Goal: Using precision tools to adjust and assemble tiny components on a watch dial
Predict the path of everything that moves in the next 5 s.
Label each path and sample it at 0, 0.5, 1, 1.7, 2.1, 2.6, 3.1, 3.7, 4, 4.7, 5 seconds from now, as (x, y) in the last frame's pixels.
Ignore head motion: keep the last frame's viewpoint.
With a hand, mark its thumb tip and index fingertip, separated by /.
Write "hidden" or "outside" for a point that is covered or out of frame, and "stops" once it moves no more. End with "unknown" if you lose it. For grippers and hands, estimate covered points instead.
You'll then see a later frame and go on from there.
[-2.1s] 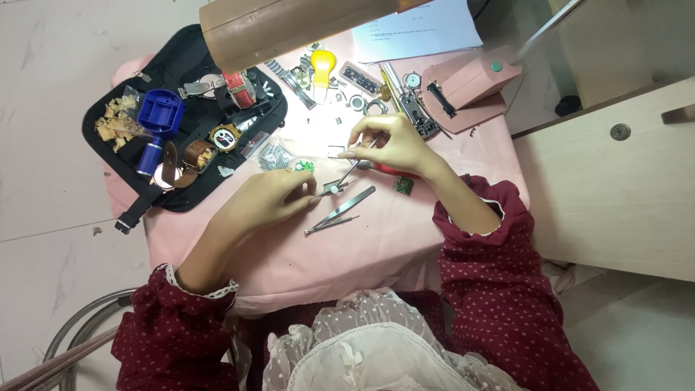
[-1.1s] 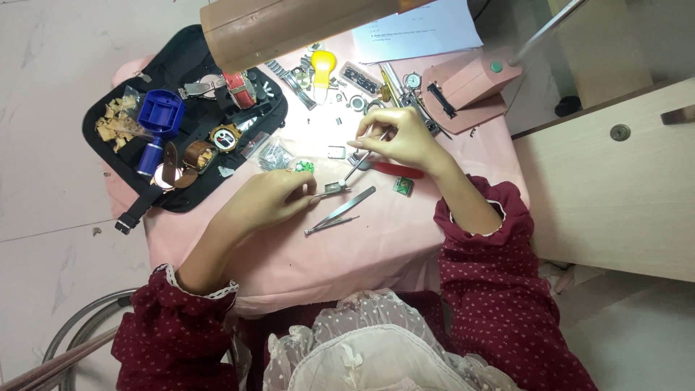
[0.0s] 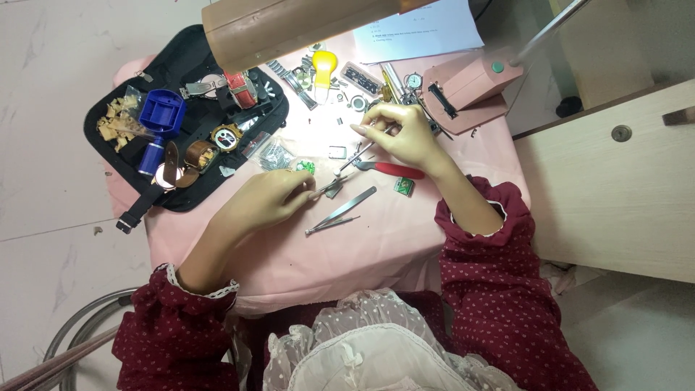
small rectangular watch dial: (332, 190) (325, 181) (325, 182) (317, 178) (317, 178) (322, 180) (320, 181) (324, 181) (326, 181) (330, 187) (329, 187)
slim silver screwdriver: (324, 190) hidden hidden hidden hidden hidden hidden hidden hidden hidden (324, 167)
left hand: (311, 194)/(312, 192) (310, 194)/(313, 187) (316, 197)/(322, 172) (313, 196)/(315, 168) (311, 195)/(315, 174) (310, 191)/(315, 174) (311, 190)/(311, 180) (315, 189)/(320, 175) (315, 189)/(325, 173) (321, 194)/(333, 181) (314, 192)/(323, 174)

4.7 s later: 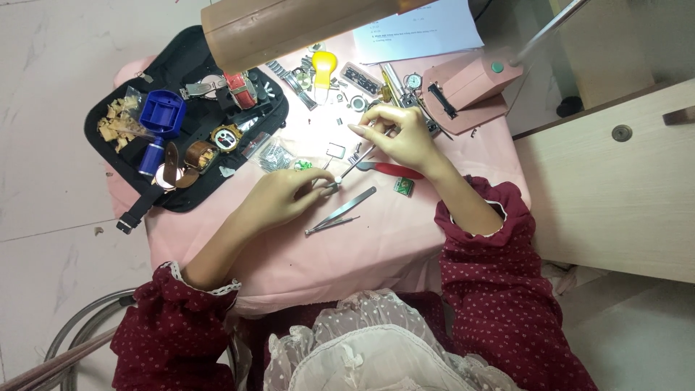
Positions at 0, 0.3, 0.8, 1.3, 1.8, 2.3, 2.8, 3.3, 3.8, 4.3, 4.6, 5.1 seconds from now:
left hand: (320, 194)/(332, 181) (313, 192)/(323, 174) (312, 194)/(317, 177) stops
right hand: (352, 128)/(357, 128) (352, 129)/(357, 129) (345, 153)/(348, 143) (348, 155)/(351, 141) (346, 149)/(348, 139) (345, 150)/(345, 139) (343, 151)/(344, 139) (345, 150)/(346, 139) (343, 150)/(345, 140) (343, 151)/(344, 140) (343, 149)/(343, 138) (347, 142)/(349, 138)

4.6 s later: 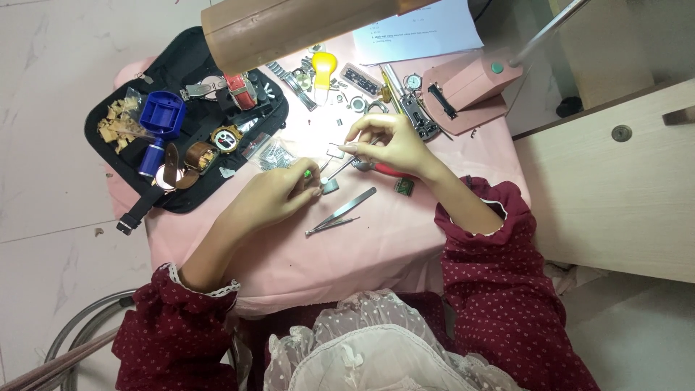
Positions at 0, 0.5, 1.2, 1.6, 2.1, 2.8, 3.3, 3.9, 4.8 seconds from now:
right hand: (343, 150)/(343, 139) (347, 143)/(348, 138) (347, 136)/(347, 130) (346, 140)/(347, 136) (347, 144)/(347, 136) (346, 142)/(348, 138) (347, 150)/(345, 134) (347, 142)/(349, 139) (351, 137)/(351, 132)

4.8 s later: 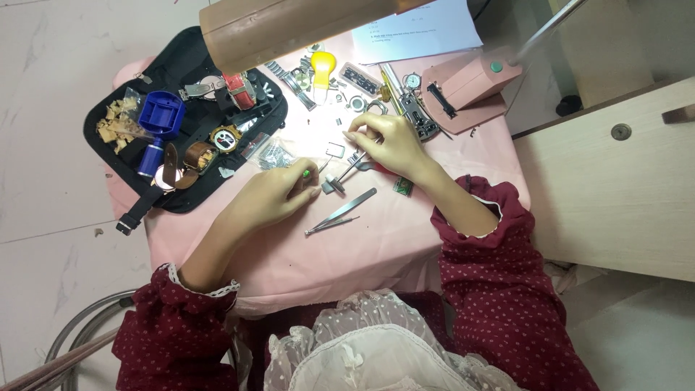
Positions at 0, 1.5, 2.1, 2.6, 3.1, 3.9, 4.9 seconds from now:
metal tool with white tip: (354, 165) (349, 164) (350, 164) (352, 166) (352, 173) (351, 179) (340, 196)
left hand: (311, 195)/(315, 177) (311, 195)/(315, 175) (310, 196)/(312, 170) (311, 196)/(313, 172) (311, 196)/(315, 175) (338, 191)/(341, 164) (340, 198)/(340, 198)
right hand: (350, 136)/(351, 131) (349, 131)/(346, 126) (346, 134)/(344, 130) (352, 133)/(349, 130) (343, 138)/(342, 133) (343, 158)/(343, 150) (359, 214)/(345, 163)

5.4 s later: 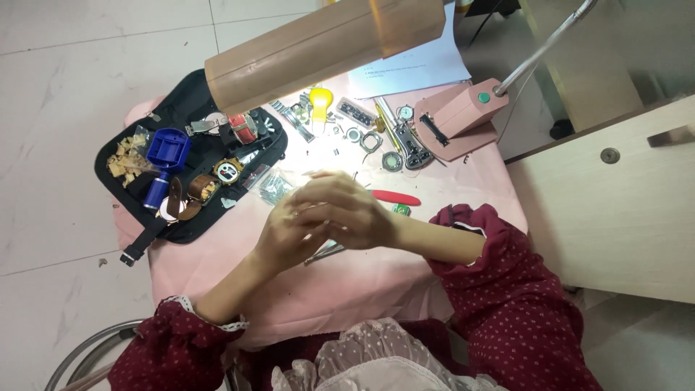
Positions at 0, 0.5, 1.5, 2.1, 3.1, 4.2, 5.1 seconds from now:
left hand: (335, 216)/(330, 221) (332, 216)/(322, 221) (331, 223)/(329, 219) (332, 225)/(325, 222) (333, 214)/(331, 211) (327, 215)/(327, 211) (463, 305)/(505, 345)
right hand: (313, 239)/(294, 217) (324, 227)/(303, 215) (317, 234)/(301, 213) (322, 232)/(310, 218) (352, 40)/(371, 2) (371, 97)/(373, 76) (331, 208)/(343, 208)

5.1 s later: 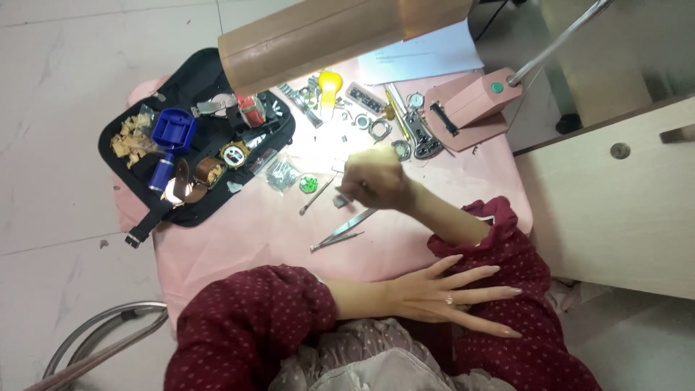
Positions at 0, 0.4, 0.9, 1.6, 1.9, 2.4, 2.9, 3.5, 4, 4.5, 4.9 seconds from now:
left hand: (468, 292)/(510, 332) (461, 284)/(506, 305) (465, 291)/(504, 305) stops
right hand: (342, 190)/(352, 191) (367, 193)/(357, 184) (355, 211)/(351, 199) (366, 204)/(360, 196) (336, 190)/(339, 190) (328, 190)/(341, 190) (333, 187)/(336, 183) (327, 190)/(331, 189) (327, 198)/(333, 197) (345, 203)/(346, 207) (323, 204)/(334, 204)

